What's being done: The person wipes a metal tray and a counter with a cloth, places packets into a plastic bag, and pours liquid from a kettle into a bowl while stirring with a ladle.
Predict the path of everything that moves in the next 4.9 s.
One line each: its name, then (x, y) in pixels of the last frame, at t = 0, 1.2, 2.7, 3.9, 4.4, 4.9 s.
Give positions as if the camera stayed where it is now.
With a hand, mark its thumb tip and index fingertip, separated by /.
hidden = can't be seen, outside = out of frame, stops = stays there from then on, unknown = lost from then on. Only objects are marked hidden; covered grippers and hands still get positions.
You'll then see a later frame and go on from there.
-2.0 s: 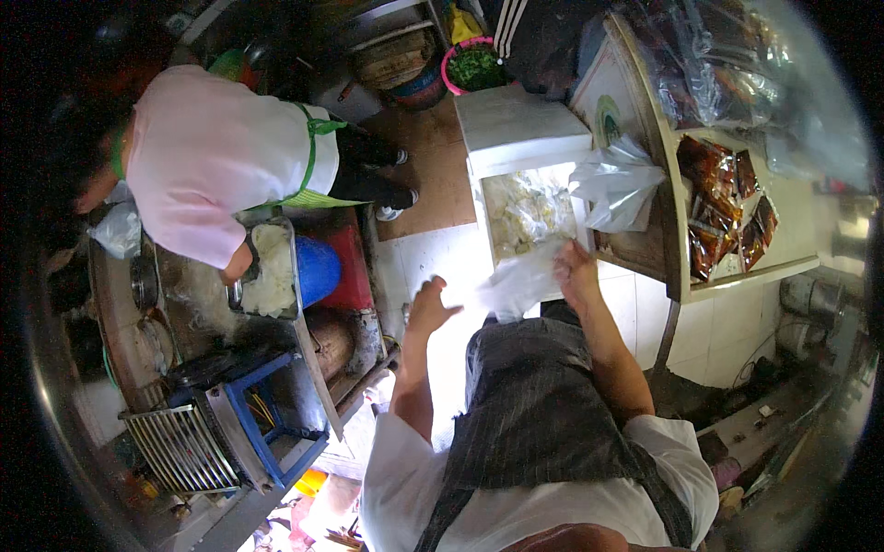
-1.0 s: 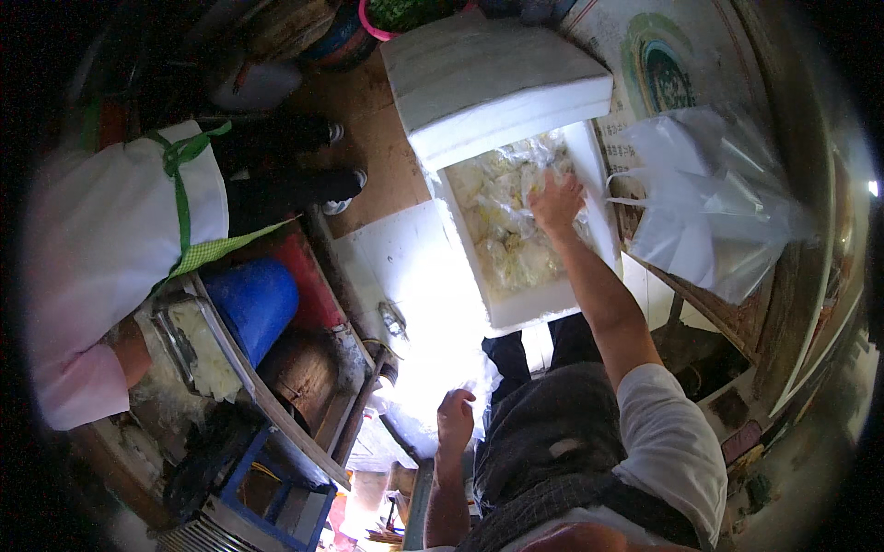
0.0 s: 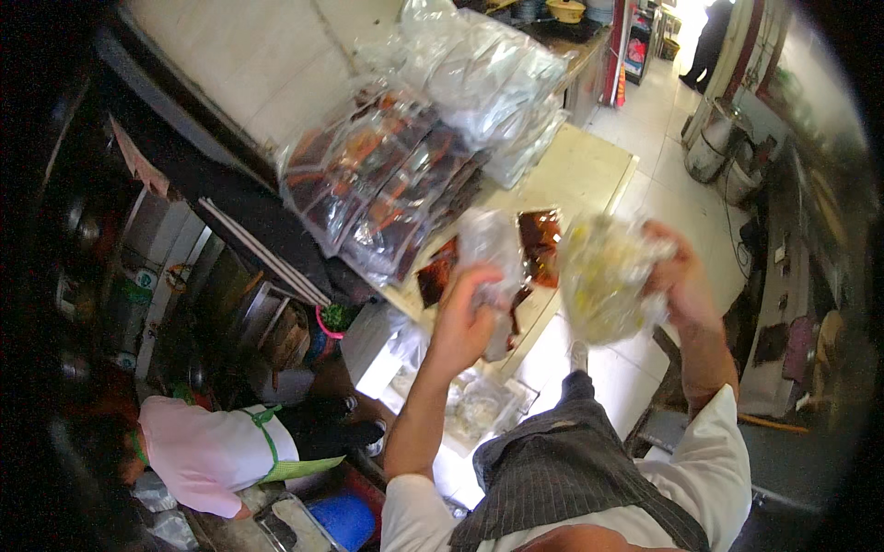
clear plastic carrier bag: (489, 262) (568, 169) (582, 180) (582, 180) (582, 180) (589, 169)
clear bag of yellowish noodles: (608, 279) (559, 189) (574, 185) stops
bunch of red chili sauce packets: (541, 255) (541, 255) (527, 265) (450, 189) (520, 110) (614, 189)
small whitish sauce packet: hidden hidden hidden hidden (501, 68) (612, 175)
left hand: (484, 308)/(496, 278) (540, 192)/(536, 180) (529, 270)/(497, 269) (466, 186)/(404, 186) (520, 111)/(470, 94) (590, 192)/(607, 179)
right hand: (647, 279)/(640, 228) (601, 98)/(600, 106) (422, 76)/(412, 69) (417, 72)/(416, 70) (500, 33)/(491, 29) (630, 153)/(620, 136)

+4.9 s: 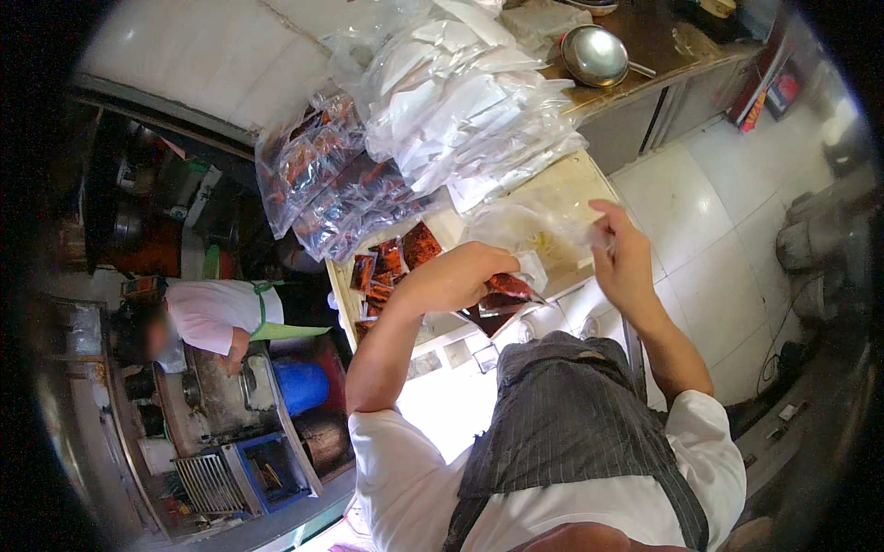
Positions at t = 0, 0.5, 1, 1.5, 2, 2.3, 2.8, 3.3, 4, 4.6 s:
clear plastic carrier bag: (532, 237) (529, 228) (529, 217) (558, 189) (779, 227) (809, 187) (760, 34) (736, 9) (728, 11) (722, 20)
clear bag of yellowish noodles: (525, 237) hidden hidden hidden (767, 248) (806, 202) (759, 38) (743, 11) (735, 8) (732, 19)
bunch of red chili sauce packets: (506, 293) (506, 202) (512, 231) (544, 203) (779, 217) hidden hidden hidden hidden hidden
small whitish sauce packet: (529, 269) (512, 251) hidden hidden hidden hidden hidden hidden hidden hidden
left hand: (480, 280)/(516, 272) (506, 203)/(512, 189) (485, 240)/(489, 203) (505, 211)/(517, 197) (807, 211)/(815, 205) (819, 183)/(825, 186) (783, 49)/(785, 48) outside outside outside
right hand: (584, 249)/(586, 221) (568, 222)/(559, 212) (585, 209)/(583, 187) (612, 150)/(613, 130) (821, 251)/(813, 233) (796, 235)/(778, 213) (762, 83)/(751, 78) outside unknown

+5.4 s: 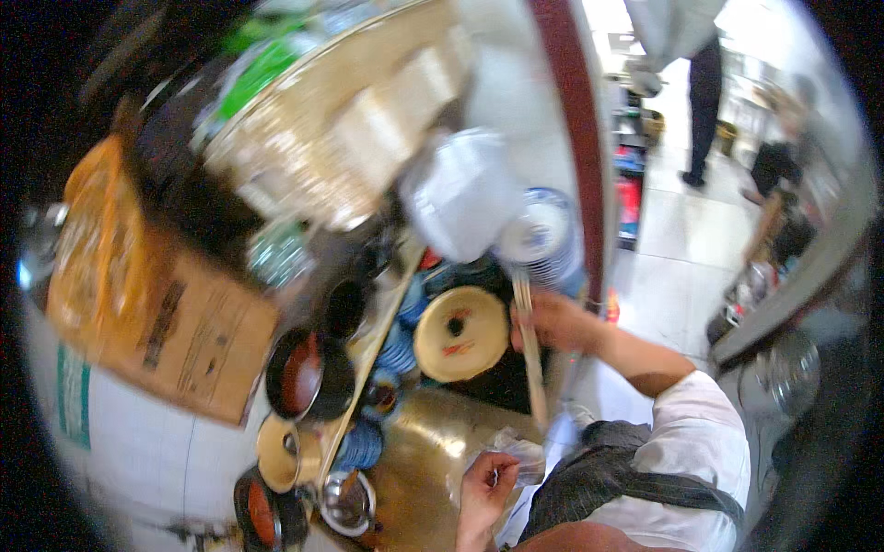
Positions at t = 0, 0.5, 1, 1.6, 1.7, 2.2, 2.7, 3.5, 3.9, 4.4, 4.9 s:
clear plastic carrier bag: (511, 458) (679, 315) (741, 170) (716, 99) (714, 88) (687, 46) (692, 51) hidden hidden hidden hidden
clear bag of yellowish noodles: (622, 370) (680, 322) hidden hidden hidden (685, 48) (691, 54) hidden hidden hidden hidden
wrapped disposable chopsticks: (530, 345) (717, 302) (743, 197) (708, 89) (703, 77) (689, 36) (689, 36) hidden hidden hidden hidden
left hand: (516, 466)/(516, 461) (677, 310)/(677, 308) (740, 157)/(740, 155) (719, 92)/(720, 88) (713, 78)/(713, 73) (672, 97)/(673, 95) (670, 91)/(670, 90) (686, 111)/(685, 113) (695, 144)/(693, 145) (724, 207)/(719, 211) (732, 273)/(730, 277)
right hand: (518, 313)/(514, 319) (727, 322)/(711, 324) (753, 210)/(745, 216) (718, 94)/(718, 100) (711, 81)/(713, 86) (695, 38)/(700, 41) (695, 39)/(697, 42) (683, 37)/(681, 38) (671, 97)/(670, 98) (689, 157)/(686, 161) (665, 243)/(660, 248)

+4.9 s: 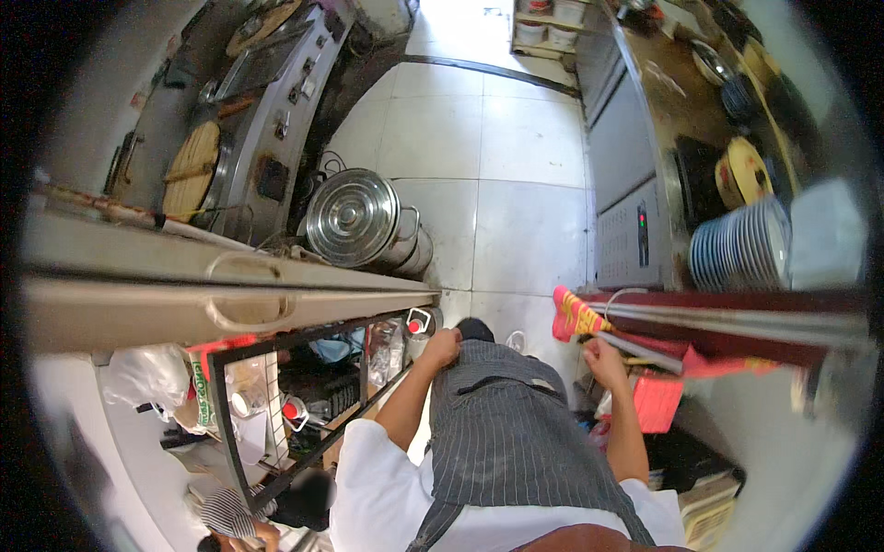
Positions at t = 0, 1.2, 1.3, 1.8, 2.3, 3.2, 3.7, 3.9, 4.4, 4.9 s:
large steel ladle scoop: hidden outside outside outside outside outside outside outside outside (261, 10)
red bowl of food pieces: hidden (648, 5) (648, 5) (648, 5) (648, 3) outside outside outside outside (280, 17)
left hand: (456, 345)/(457, 341) (417, 94)/(416, 97) (416, 83)/(415, 87) (485, 4)/(484, 7) (621, 33)/(614, 35) outside outside outside outside (283, 22)/(279, 28)
right hand: (585, 353)/(588, 348) (519, 48)/(519, 48) (516, 29)/(517, 29) (557, 58)/(558, 57) (647, 33)/(647, 34) outside outside outside outside (286, 18)/(285, 21)

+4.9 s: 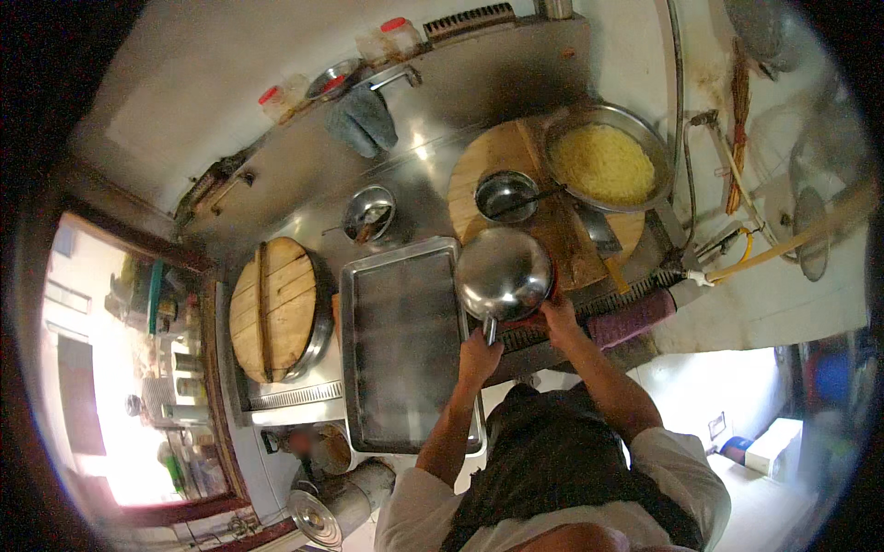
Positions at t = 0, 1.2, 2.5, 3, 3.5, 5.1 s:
large steel ladle scoop: (503, 275) (514, 204) stops
red bowl of food pieces: (532, 293) (487, 223) hidden hidden hidden hidden
left hand: (497, 346)/(484, 342) (538, 268)/(523, 253) (540, 263)/(529, 254) (544, 263)/(538, 265) (508, 303)/(498, 301) (653, 539)/(653, 538)
right hand: (539, 300)/(542, 285) (558, 272)/(559, 258) (597, 358)/(600, 352) (600, 357)/(601, 352) (613, 423)/(615, 419) (552, 492)/(546, 485)

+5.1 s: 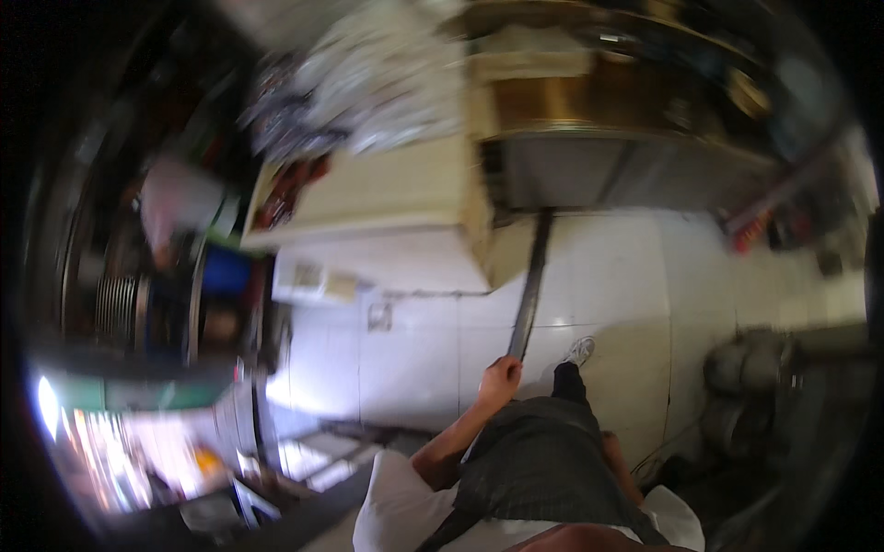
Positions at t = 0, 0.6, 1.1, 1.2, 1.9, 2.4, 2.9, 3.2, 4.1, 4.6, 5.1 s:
purple and dark gray cloth: outside outside outside outside outside outside outside outside (722, 300) (681, 88) (618, 104)
left hand: (517, 370)/(516, 369) (658, 295)/(656, 293) (721, 224)/(719, 224) (726, 214)/(723, 214) (538, 188)/(534, 177) (594, 236)/(592, 236) (636, 279)/(636, 278) (635, 339)/(633, 341) (711, 296)/(717, 288) (633, 79)/(637, 70) (603, 121)/(589, 115)
right hand: (598, 433)/(598, 435) (697, 362)/(695, 362) (663, 377)/(660, 377) (669, 369)/(666, 371) (710, 276)/(712, 279) (668, 312)/(666, 313) (590, 468)/(589, 468) outside (732, 318)/(727, 319) (709, 105)/(706, 102) (656, 129)/(651, 124)

